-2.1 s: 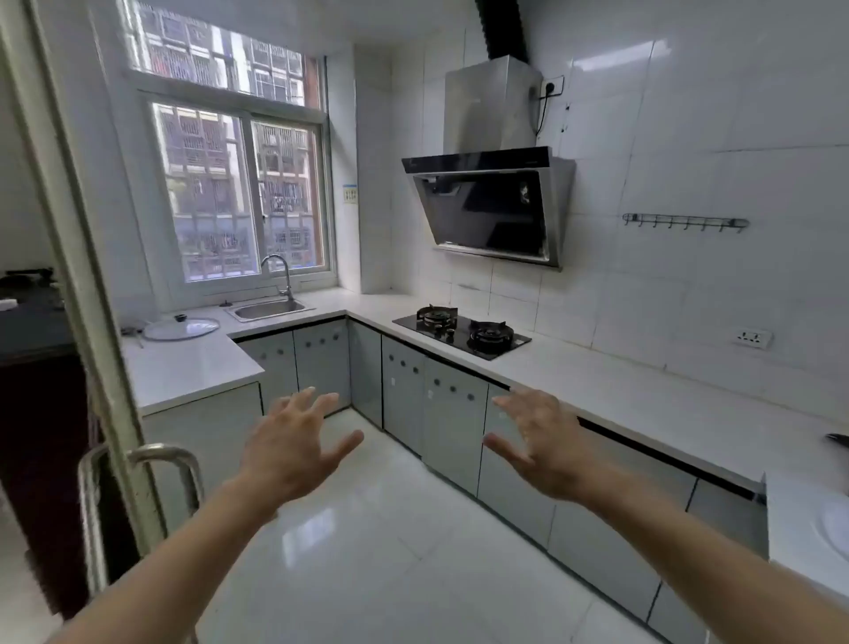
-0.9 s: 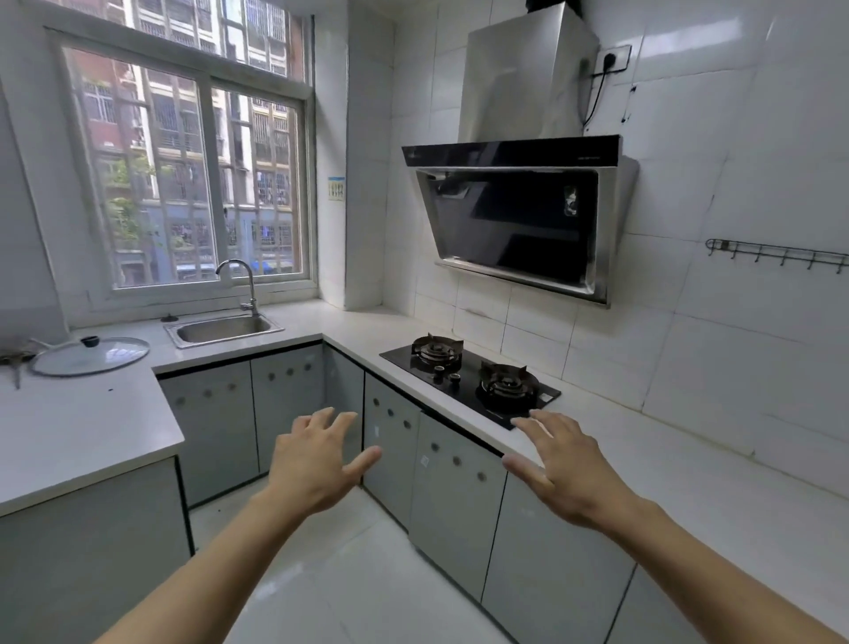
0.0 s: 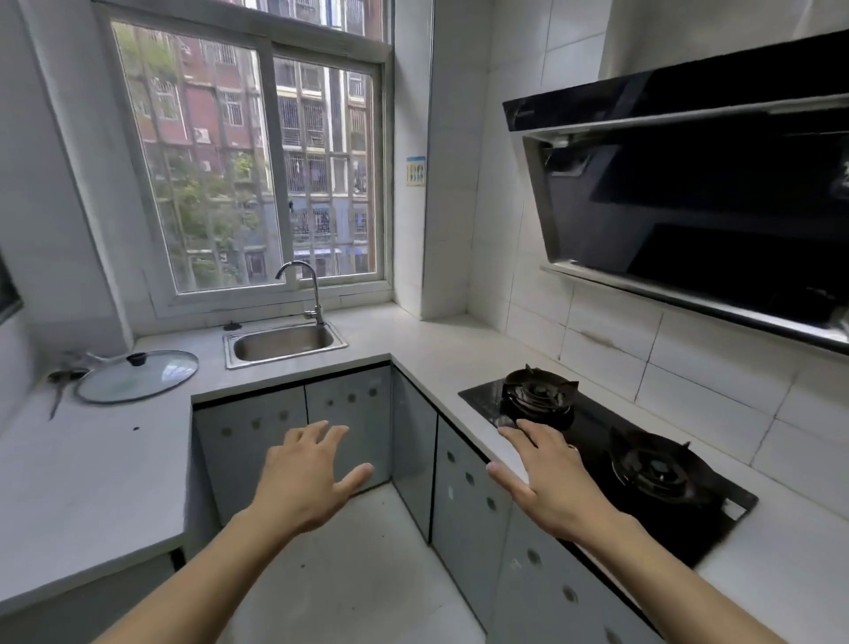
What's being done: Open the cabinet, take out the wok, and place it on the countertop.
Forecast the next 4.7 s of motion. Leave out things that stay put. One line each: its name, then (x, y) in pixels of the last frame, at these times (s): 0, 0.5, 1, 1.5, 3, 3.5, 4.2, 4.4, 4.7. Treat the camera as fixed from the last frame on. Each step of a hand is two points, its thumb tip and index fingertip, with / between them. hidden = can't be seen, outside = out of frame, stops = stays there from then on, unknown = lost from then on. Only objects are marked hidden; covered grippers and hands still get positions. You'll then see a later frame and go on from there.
narrow grey cabinet door: (414, 449) (414, 449) (414, 449) (414, 449) (407, 427) (405, 429) (389, 425) (386, 416) (379, 407)
left hand: (369, 462)/(345, 421) (342, 371)/(332, 351) (359, 354)/(352, 343) (384, 344)/(380, 338) (411, 378)/(422, 398) (407, 385)/(415, 396) (380, 397)/(376, 391) (371, 395)/(373, 376) (349, 396)/(366, 376)
right hand: (492, 458)/(502, 422) (413, 373)/(429, 355) (414, 361)/(427, 353) (422, 353)/(434, 349) (438, 396)/(437, 383) (439, 396)/(436, 384) (411, 384)/(421, 374) (406, 381)/(417, 372) (401, 377)/(413, 371)

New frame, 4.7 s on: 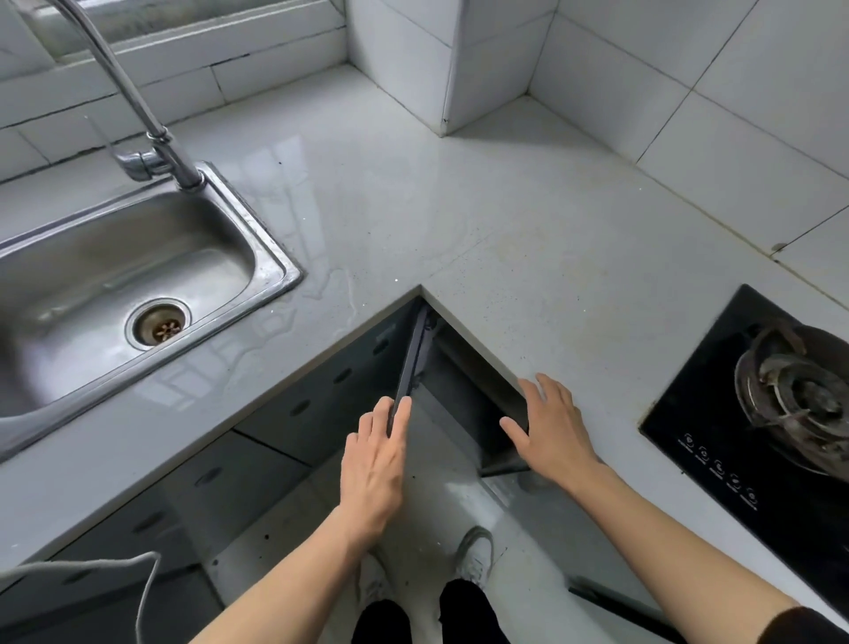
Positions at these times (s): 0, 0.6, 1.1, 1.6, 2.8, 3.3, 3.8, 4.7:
narrow grey cabinet door: (406, 385) (358, 384) (355, 385) (362, 384) stops
black wok with long handle: hidden hidden hidden hidden (538, 367) (532, 369) (506, 391) (498, 402)
left hand: (377, 486)/(399, 403) (351, 441)/(346, 382) (348, 429)/(332, 377) (391, 428)/(382, 403) (486, 400)/(487, 378) (485, 393)/(484, 370) (475, 389)/(484, 367) (459, 397)/(463, 393)
right hand: (504, 415)/(523, 379) (489, 412)/(513, 374) (487, 420)/(511, 380) (472, 461)/(483, 427) (518, 427)/(534, 395) (525, 426)/(531, 401) (507, 459)/(507, 433) (515, 478)/(513, 446)

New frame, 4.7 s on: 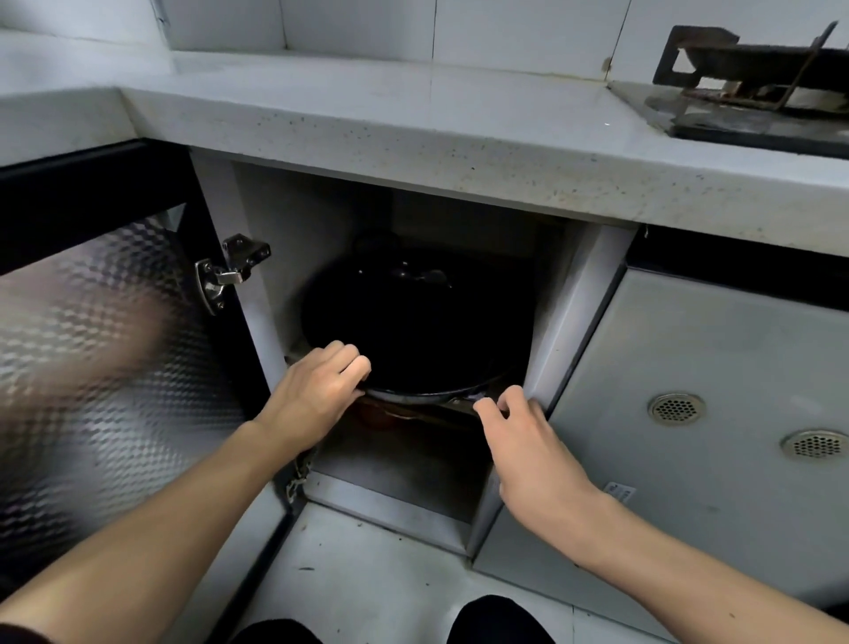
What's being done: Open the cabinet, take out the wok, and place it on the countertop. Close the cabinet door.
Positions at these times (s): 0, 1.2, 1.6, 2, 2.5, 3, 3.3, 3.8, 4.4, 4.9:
black wok with long handle: (414, 329) hidden hidden hidden hidden outside outside outside outside outside

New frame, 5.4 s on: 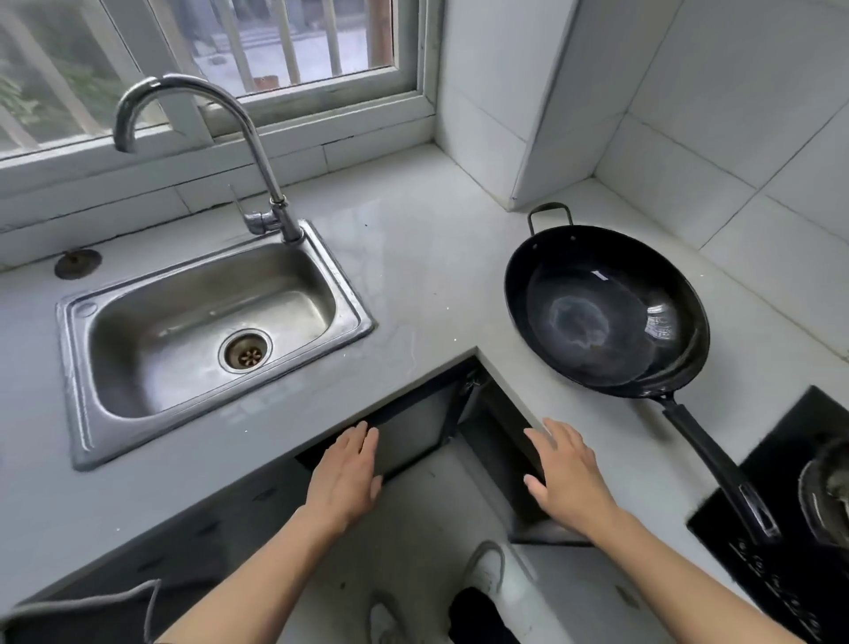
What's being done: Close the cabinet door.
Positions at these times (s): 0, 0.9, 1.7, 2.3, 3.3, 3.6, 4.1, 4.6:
narrow grey cabinet door: (391, 428) (400, 433) (440, 428) (479, 469) (502, 464) (494, 448) stops
left hand: (381, 472)/(373, 423) (373, 484)/(363, 430) (415, 485)/(396, 464) (494, 484)/(513, 512) (553, 462)/(578, 494) (561, 456)/(576, 489) (571, 461)/(572, 484) (578, 413)/(555, 405)
right hand: (523, 472)/(528, 424) (541, 491)/(554, 435) (570, 514)/(585, 454) (602, 539)/(620, 476) (623, 569)/(633, 485) (626, 567)/(633, 485) (628, 554)/(633, 484) (609, 500)/(620, 452)

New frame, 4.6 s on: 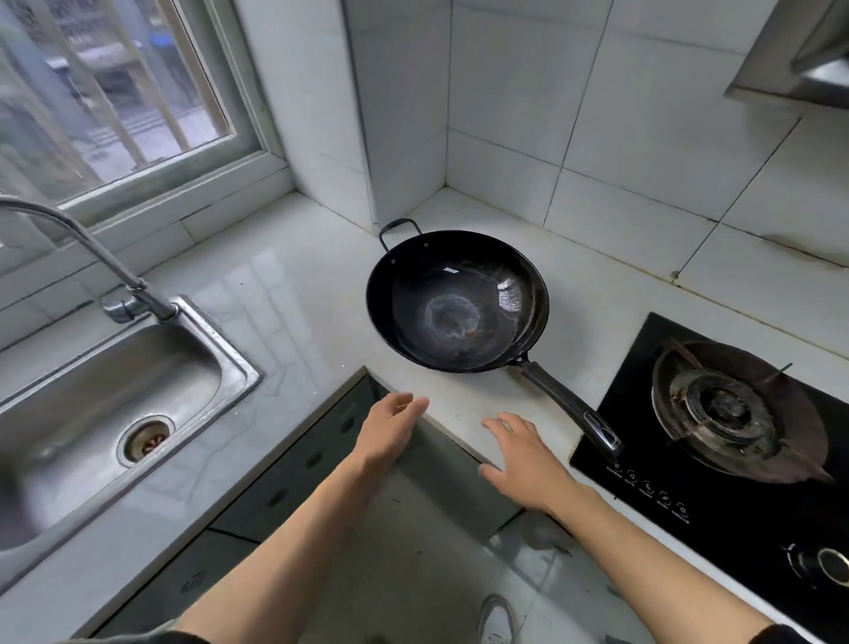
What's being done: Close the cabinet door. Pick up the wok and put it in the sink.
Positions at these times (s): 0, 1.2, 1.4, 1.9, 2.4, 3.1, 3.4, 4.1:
black wok with long handle: (456, 301) (456, 301) (456, 301) (447, 300) (448, 311) (433, 312) (405, 309) (240, 372)
left hand: (427, 397)/(417, 396) (368, 271)/(366, 239) (389, 251)/(390, 226) (376, 235)/(416, 224) (399, 252)/(427, 241) (356, 263)/(389, 254) (305, 280)/(338, 261) (85, 441)/(108, 382)
right hand: (478, 464)/(484, 418) (501, 320)/(513, 276) (519, 327)/(534, 288) (510, 355)/(523, 306) (515, 362)/(517, 337) (536, 352)/(518, 330) (525, 322)/(497, 301) (366, 293)/(324, 294)

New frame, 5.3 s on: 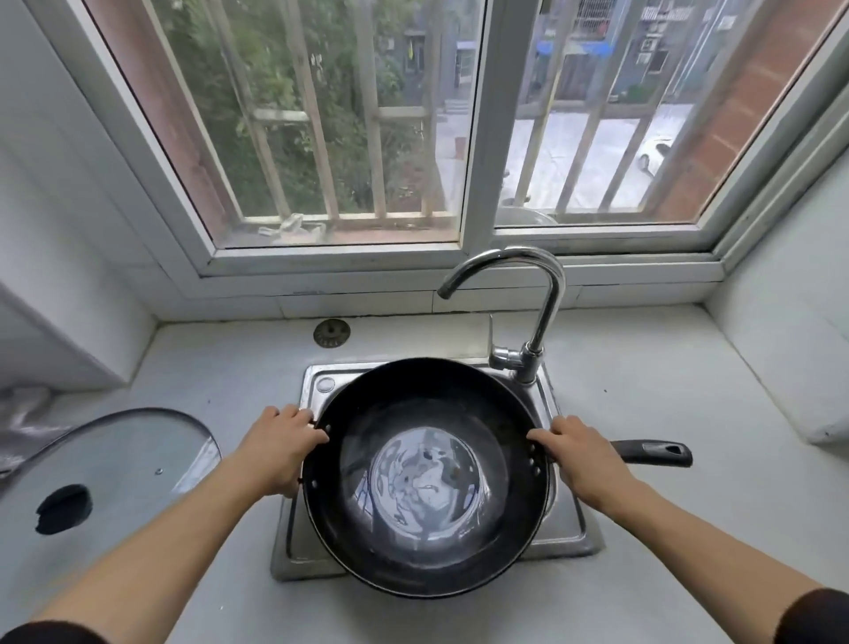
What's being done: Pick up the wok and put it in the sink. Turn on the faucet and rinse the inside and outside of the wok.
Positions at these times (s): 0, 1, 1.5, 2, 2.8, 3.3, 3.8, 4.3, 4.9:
black wok with long handle: (426, 477) (424, 463) stops
left hand: (297, 484)/(329, 436) (309, 470)/(333, 420) (312, 465)/(337, 412) (309, 459)/(337, 411) (307, 455)/(337, 406) (310, 459)/(336, 402) (307, 456)/(337, 409) (281, 483)/(316, 451) (277, 463)/(300, 457)
right hand: (564, 454)/(526, 430) (548, 446)/(514, 419) (528, 430)/(510, 407) (487, 366)/(477, 339) (498, 362)/(483, 345) (494, 360)/(479, 345) (497, 379)/(479, 351) (544, 475)/(515, 433) (554, 453)/(523, 435)

